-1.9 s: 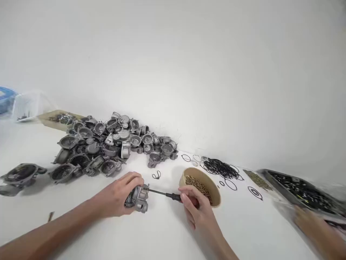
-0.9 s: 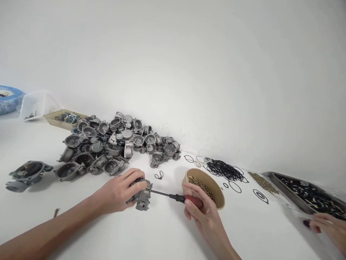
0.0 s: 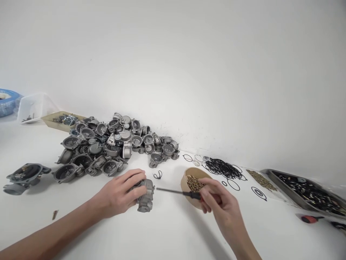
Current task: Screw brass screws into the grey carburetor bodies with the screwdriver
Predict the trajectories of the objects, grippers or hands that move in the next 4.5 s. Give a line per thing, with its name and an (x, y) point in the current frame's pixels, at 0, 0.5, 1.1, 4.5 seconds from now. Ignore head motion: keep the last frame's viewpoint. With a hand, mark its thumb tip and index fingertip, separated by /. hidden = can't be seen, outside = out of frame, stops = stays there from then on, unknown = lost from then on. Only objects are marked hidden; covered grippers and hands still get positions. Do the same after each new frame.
red-handled screwdriver: (194, 195) (212, 182) (218, 184) (218, 184)
grey carburetor with cover: (144, 196) (138, 184) (151, 230) (301, 221)
grey carburetor body: (25, 177) (25, 177) (25, 177) (84, 178)
left hand: (138, 190)/(145, 191) (145, 194)/(137, 166) (155, 218)/(162, 205) (94, 185)/(92, 165)
right hand: (202, 186)/(198, 183) (213, 182)/(212, 174) outside/(161, 201) (168, 211)/(167, 221)

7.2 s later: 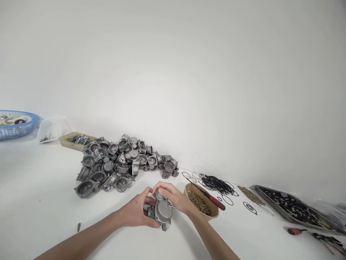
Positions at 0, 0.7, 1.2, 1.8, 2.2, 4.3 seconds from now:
red-handled screwdriver: (209, 196) (209, 196) (209, 197) (208, 195) (223, 194) (216, 197)
left hand: (159, 230)/(156, 199) (158, 230)/(156, 192) (157, 233)/(157, 201) (156, 232)/(157, 205) (157, 232)/(157, 204) (155, 216)/(156, 194)
right hand: (157, 188)/(154, 195) (157, 190)/(152, 199) (205, 185)/(204, 184) (209, 198)/(212, 198) (225, 192)/(229, 193) (219, 195)/(220, 196)

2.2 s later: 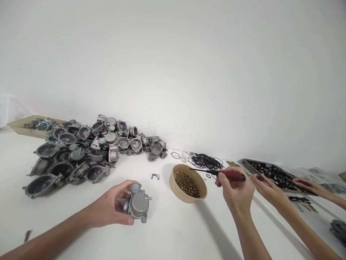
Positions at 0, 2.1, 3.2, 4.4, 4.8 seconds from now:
red-handled screwdriver: (216, 173) (208, 178) (191, 211) (189, 213) (189, 214)
small brass screw: hidden (186, 176) (147, 205) (147, 208) (146, 209)
left hand: (135, 224)/(140, 189) (132, 207)/(138, 178) (133, 218)/(144, 185) (133, 217)/(149, 198) (133, 215)/(150, 196)
right hand: (219, 171)/(223, 171) (211, 175)/(213, 175) (202, 213)/(200, 204) (198, 213)/(195, 206) (198, 214)/(194, 207)

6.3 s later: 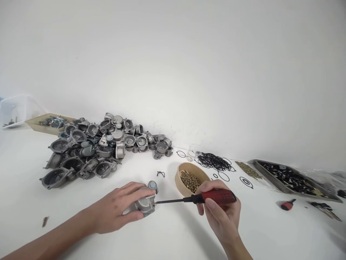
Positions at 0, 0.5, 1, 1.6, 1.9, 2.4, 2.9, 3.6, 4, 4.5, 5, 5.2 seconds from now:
red-handled screwdriver: (198, 199) (197, 199) (198, 200) (200, 200) (198, 200) (197, 199) (194, 202) (216, 173) (207, 173) (207, 173) (212, 172) (216, 174)
left hand: (142, 211)/(154, 192) (142, 211)/(154, 192) (142, 212)/(155, 192) (142, 212)/(154, 192) (141, 212)/(154, 193) (141, 211)/(154, 193) (141, 212)/(154, 194) (138, 216)/(152, 195) (142, 218)/(151, 195) (145, 220)/(150, 195) (139, 218)/(144, 194) (139, 218)/(142, 195)
right hand: (208, 196)/(203, 191) (207, 196)/(202, 191) (207, 198)/(202, 192) (209, 198)/(204, 192) (208, 198)/(203, 192) (206, 198)/(202, 192) (202, 199)/(199, 195) (218, 170)/(221, 171) (208, 170)/(210, 172) (208, 170)/(209, 171) (213, 171)/(215, 171) (218, 172)/(220, 171)

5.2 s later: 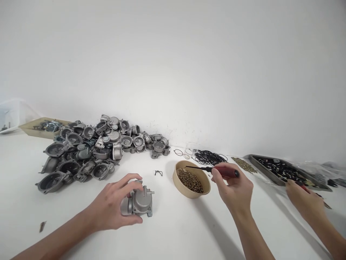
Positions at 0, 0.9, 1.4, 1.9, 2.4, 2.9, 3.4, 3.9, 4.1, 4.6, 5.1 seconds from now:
red-handled screwdriver: (211, 170) (192, 196) (189, 199) (186, 197) (187, 195) (188, 189) (166, 178) (157, 184) (155, 185) (153, 189) (145, 184)
small brass screw: (186, 168) (150, 206) (150, 209) (149, 207) (150, 205) (151, 203) (148, 202) (142, 200) (142, 201) (140, 201) (138, 200)
left hand: (138, 217)/(139, 195) (138, 213)/(144, 190) (141, 213)/(145, 189) (142, 211)/(144, 191) (146, 210)/(143, 190) (144, 222)/(145, 189) (142, 214)/(144, 190) (141, 213)/(144, 190) (141, 212)/(144, 190) stops
right hand: (213, 168)/(215, 167) (200, 191)/(197, 188) (195, 194)/(193, 191) (193, 192)/(191, 192) (193, 190)/(192, 189) (194, 181)/(193, 182) (169, 176)/(168, 174) (156, 182)/(158, 179) (154, 180)/(156, 178) (151, 194)/(151, 190) (152, 185)/(134, 164)

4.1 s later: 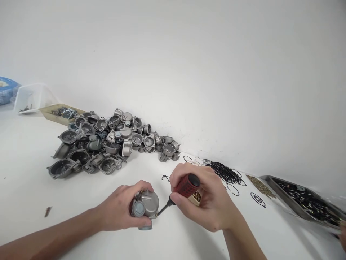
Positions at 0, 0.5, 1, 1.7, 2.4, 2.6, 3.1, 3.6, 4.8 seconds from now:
red-handled screwdriver: (173, 199) (172, 205) (166, 198) (172, 198) (174, 199) (175, 198) (176, 199) (175, 202) (166, 179)
grey carburetor body: (144, 209) (145, 209) (144, 209) (144, 209) (144, 208) (144, 208) (144, 208) (143, 209) (141, 196)
grey carburetor cover: (149, 203) (149, 202) (148, 202) (148, 202) (148, 202) (148, 202) (148, 202) (147, 203) (144, 190)
small brass screw: (157, 215) (156, 215) (157, 217) (159, 218) (161, 219) (161, 220) (162, 220) (162, 221) (157, 201)
left hand: (146, 221)/(151, 196) (149, 220)/(151, 195) (148, 220)/(152, 194) (147, 220)/(150, 196) (146, 220)/(150, 196) (146, 219)/(150, 196) (146, 221)/(150, 196) (145, 237)/(150, 194) (145, 211)/(145, 182)
right hand: (171, 192)/(175, 191) (169, 210)/(170, 205) (171, 199)/(156, 173) (183, 186)/(170, 174) (176, 194)/(170, 167) (179, 193)/(172, 169) (178, 197)/(174, 171) (177, 202)/(171, 176) (164, 173)/(164, 154)

